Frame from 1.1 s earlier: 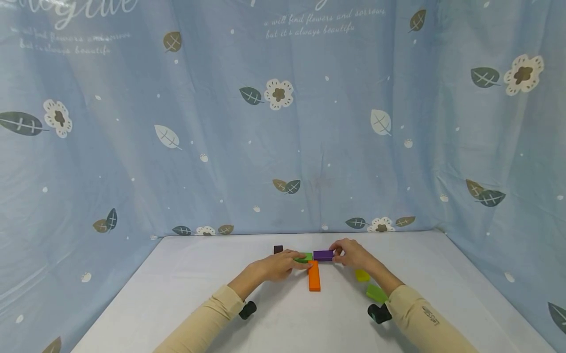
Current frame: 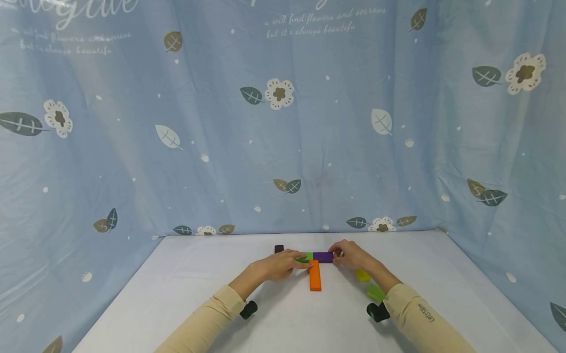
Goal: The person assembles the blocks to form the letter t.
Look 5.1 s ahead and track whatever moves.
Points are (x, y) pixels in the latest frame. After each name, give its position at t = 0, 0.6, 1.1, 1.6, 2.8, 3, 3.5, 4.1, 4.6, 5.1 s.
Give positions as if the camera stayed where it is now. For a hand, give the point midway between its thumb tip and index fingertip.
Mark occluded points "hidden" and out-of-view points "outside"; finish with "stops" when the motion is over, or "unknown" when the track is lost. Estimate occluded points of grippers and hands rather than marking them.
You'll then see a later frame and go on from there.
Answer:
left hand: (302, 270) (301, 270) (301, 270) (301, 269) (302, 270) (302, 269) (302, 266) (282, 255) (276, 255) unknown
right hand: (330, 259) (330, 258) (322, 262) (311, 273) (307, 279) stops

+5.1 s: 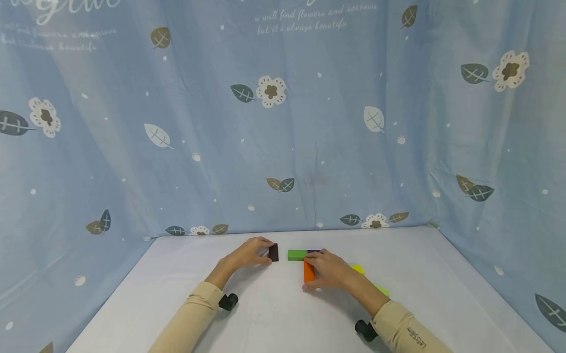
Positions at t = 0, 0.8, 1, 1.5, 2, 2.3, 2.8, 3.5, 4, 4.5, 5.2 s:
dark brown block: (274, 252) (274, 252) (275, 250) (279, 247) (286, 244) (289, 243) (294, 243) (303, 243) (306, 244) stops

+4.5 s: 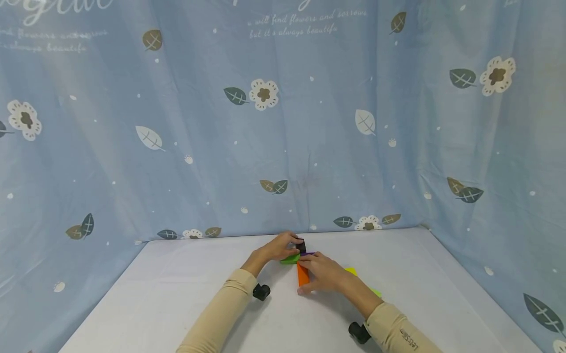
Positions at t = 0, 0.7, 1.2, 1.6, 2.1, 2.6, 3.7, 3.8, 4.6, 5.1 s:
left hand: (299, 249) (299, 250) (298, 251) (296, 254) (298, 258) (301, 258) (303, 264) stops
right hand: (297, 280) (296, 281) (297, 281) (296, 281) (296, 281) (296, 279) (334, 268) (337, 270) (350, 275) (351, 277)

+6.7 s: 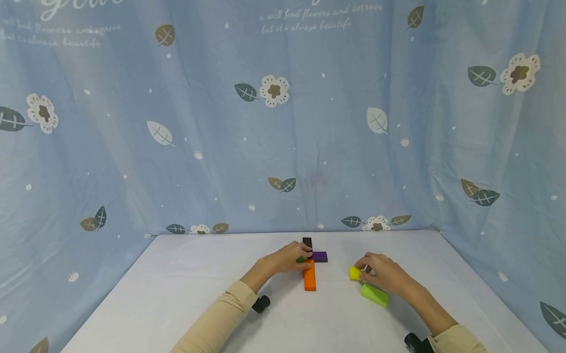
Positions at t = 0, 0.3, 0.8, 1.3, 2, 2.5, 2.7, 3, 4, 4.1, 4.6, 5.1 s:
small yellow block: (356, 273) (354, 271) (351, 271) (345, 277) (335, 288) (327, 293) (325, 294) (321, 298) (317, 297) stops
right hand: (357, 277) (355, 274) (352, 275) (347, 283) (336, 295) (329, 300) (326, 301) (322, 305) (317, 305) stops

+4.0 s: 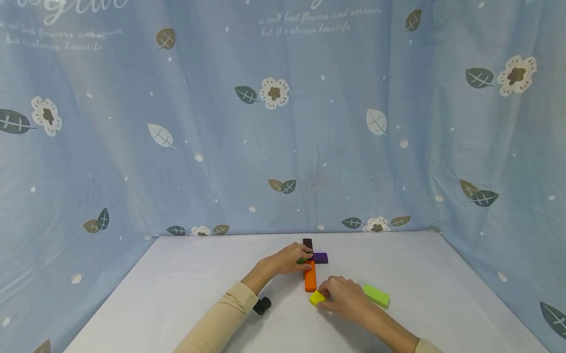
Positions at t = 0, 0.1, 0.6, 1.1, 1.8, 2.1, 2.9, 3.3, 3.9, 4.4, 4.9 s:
right hand: (318, 305) (318, 305) (317, 304) (317, 304) (326, 304) (329, 303) (350, 296) (361, 295) (372, 298) stops

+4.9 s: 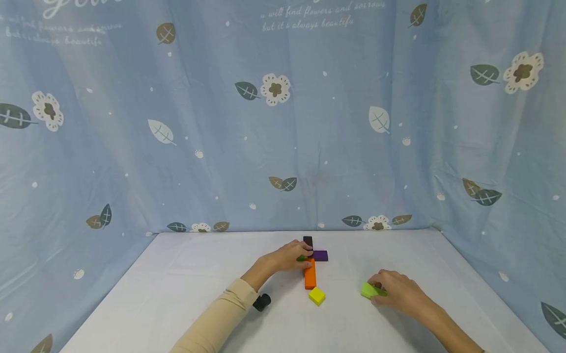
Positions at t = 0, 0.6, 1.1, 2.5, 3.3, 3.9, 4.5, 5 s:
pale lime green block: (373, 291) (369, 293) (366, 294) (349, 295) (345, 296) (340, 300) (340, 296) hidden
right hand: (372, 299) (366, 298) (362, 300) (346, 302) (342, 303) (338, 307) (336, 306) unknown

